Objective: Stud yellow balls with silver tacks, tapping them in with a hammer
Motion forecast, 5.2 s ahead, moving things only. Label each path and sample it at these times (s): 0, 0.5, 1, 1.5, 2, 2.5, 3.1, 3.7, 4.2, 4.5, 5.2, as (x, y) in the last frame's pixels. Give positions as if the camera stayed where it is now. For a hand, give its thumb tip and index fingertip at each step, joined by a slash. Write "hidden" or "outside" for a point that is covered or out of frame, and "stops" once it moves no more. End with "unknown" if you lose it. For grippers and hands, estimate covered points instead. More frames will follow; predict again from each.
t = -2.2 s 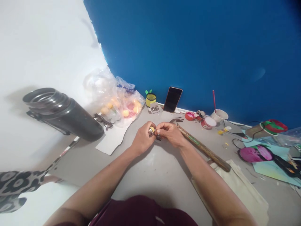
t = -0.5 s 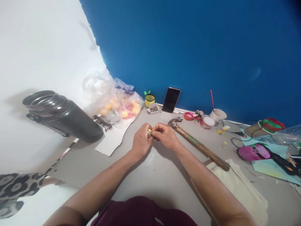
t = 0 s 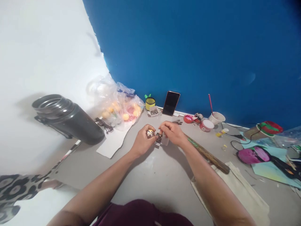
yellow ball studded with silver tacks: (150, 133) (149, 131) (151, 132) (151, 130) (149, 131) (151, 130) (151, 126) (148, 124) (150, 124) (150, 125) (148, 123)
claw hammer with wooden handle: (200, 149) (200, 142) (191, 133) (193, 132) (193, 135) (201, 140) (199, 142) (194, 145) stops
left hand: (155, 137)/(154, 133) (155, 135)/(153, 127) (158, 137)/(157, 131) (158, 136)/(157, 131) (158, 135)/(157, 133) (156, 132)/(157, 127) (148, 126)/(152, 122) (147, 122)/(149, 121) (153, 129)/(153, 120) (152, 129)/(152, 122) (152, 126)/(149, 119)
right hand: (161, 127)/(160, 132) (180, 131)/(182, 132) (170, 127)/(170, 122) (172, 126)/(174, 127) (171, 129)/(173, 130) (178, 127)/(181, 127) (176, 126)/(177, 127) (159, 141)/(160, 142) (156, 139)/(157, 139) stops

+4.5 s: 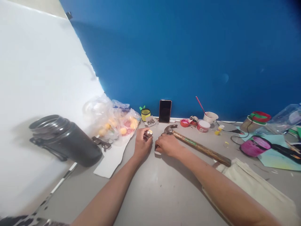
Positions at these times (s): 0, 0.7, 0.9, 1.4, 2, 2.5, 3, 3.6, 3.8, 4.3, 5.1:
yellow ball studded with silver tacks: (148, 134) (147, 132) (147, 132) (144, 134) (148, 139) (147, 139) (148, 136) (150, 136) (151, 136) (153, 138) (151, 142)
silver tack: hidden hidden hidden (161, 130) (154, 135) (154, 136) (157, 134) (158, 133) (157, 134) (156, 136) (153, 142)
left hand: (151, 137)/(150, 130) (151, 134)/(146, 127) (151, 135)/(147, 128) (149, 137)/(146, 131) (156, 137)/(155, 140) (154, 138)/(154, 140) (154, 140)/(152, 131) (156, 139)/(152, 132) (156, 140)/(154, 131) (156, 142)/(156, 132) (155, 146)/(154, 143)
right hand: (157, 148)/(158, 148) (156, 146)/(157, 147) (155, 147)/(154, 148) (161, 130)/(161, 129) (154, 134)/(155, 134) (154, 138)/(155, 138) (157, 134)/(158, 134) (157, 133)/(158, 134) (158, 134)/(159, 134) (157, 137)/(158, 137) (153, 142)/(155, 142)

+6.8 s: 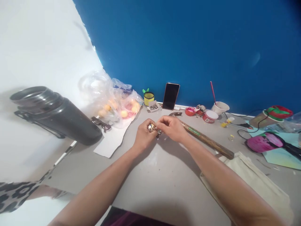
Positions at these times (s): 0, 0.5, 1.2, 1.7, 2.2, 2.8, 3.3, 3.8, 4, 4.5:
yellow ball studded with silver tacks: (151, 127) (146, 122) (145, 123) (145, 119) (147, 120) (150, 122) (151, 121) (147, 120) (148, 120) (150, 117)
claw hammer with wooden handle: (198, 135) (200, 133) (191, 124) (202, 133) (200, 138) stops
left hand: (155, 131)/(155, 129) (152, 126)/(148, 119) (154, 125)/(152, 121) (151, 122)/(149, 115) (146, 115)/(148, 117) (149, 117)/(152, 120) (153, 120)/(151, 117) (152, 123)/(148, 116) (152, 124)/(148, 116) (154, 122)/(150, 114)
right hand: (157, 123)/(159, 127) (176, 121)/(180, 120) (165, 118)/(164, 110) (177, 120)/(177, 118) (164, 122)/(165, 123) (157, 132)/(157, 132) (156, 134)/(156, 134) (156, 130)/(154, 131) (156, 131)/(152, 132) (158, 124)/(157, 121)

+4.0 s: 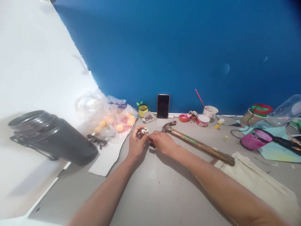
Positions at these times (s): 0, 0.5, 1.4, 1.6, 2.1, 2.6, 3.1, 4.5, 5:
yellow ball studded with silver tacks: (143, 132) (146, 128) (150, 132) (151, 132) (147, 135) (144, 134) (145, 131) (148, 136) (148, 136)
left hand: (148, 135)/(144, 128) (150, 133)/(145, 125) (156, 136)/(152, 128) (156, 137)/(153, 129) (153, 134)/(151, 136) (152, 132)/(149, 135) (150, 137)/(149, 127) (156, 137)/(152, 135) (156, 137)/(152, 135)
right hand: (153, 142)/(150, 143) (153, 134)/(152, 131) (154, 133)/(154, 129) (153, 133)/(155, 129) (153, 133)/(154, 129) (151, 133)/(150, 133) (152, 130)/(153, 130) (151, 137)/(152, 137) (151, 137)/(152, 137)

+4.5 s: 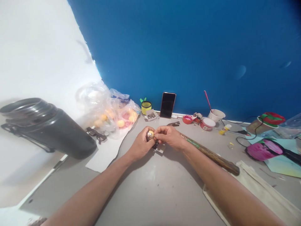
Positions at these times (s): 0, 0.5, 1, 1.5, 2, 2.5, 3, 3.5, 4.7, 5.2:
yellow ball studded with silver tacks: (150, 135) (150, 135) (149, 134) (147, 132) (148, 135) (149, 136) (149, 136) (147, 134) (145, 131) (145, 131)
claw hammer with wooden handle: (201, 148) (201, 148) (201, 148) (201, 148) (201, 148) (201, 148) (201, 148) (201, 148) (203, 138) (187, 131)
silver tack: (154, 135) (154, 135) (156, 131) (165, 122) (153, 135) (153, 136) (153, 137) (149, 135) hidden hidden
left hand: (159, 137)/(155, 135) (158, 137)/(155, 135) (156, 138)/(152, 127) (154, 136)/(153, 131) (154, 138)/(151, 134) (156, 140)/(151, 137) (157, 139)/(151, 137) (149, 136)/(147, 134) (152, 134)/(148, 129) (152, 135)/(152, 131)
right hand: (154, 137)/(155, 137) (154, 137)/(155, 137) (155, 130)/(158, 131) (165, 121)/(168, 122) (152, 135)/(154, 136) (153, 137)/(154, 138) (153, 138)/(155, 139) (149, 136)/(152, 137) (178, 129)/(178, 125) (164, 126)/(164, 122)

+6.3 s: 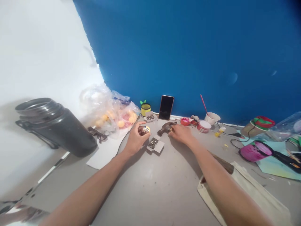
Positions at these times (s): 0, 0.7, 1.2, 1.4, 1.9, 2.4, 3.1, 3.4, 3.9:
silver tack: hidden hidden hidden hidden hidden hidden (157, 127) (151, 130) (153, 121)
right hand: (171, 132)/(173, 132) (155, 144)/(154, 146) (153, 146)/(153, 147) (154, 146)/(153, 148) (154, 147)/(149, 149) (153, 144)/(149, 146) (157, 128)/(157, 128) (152, 129)/(153, 130) (152, 122)/(152, 122)

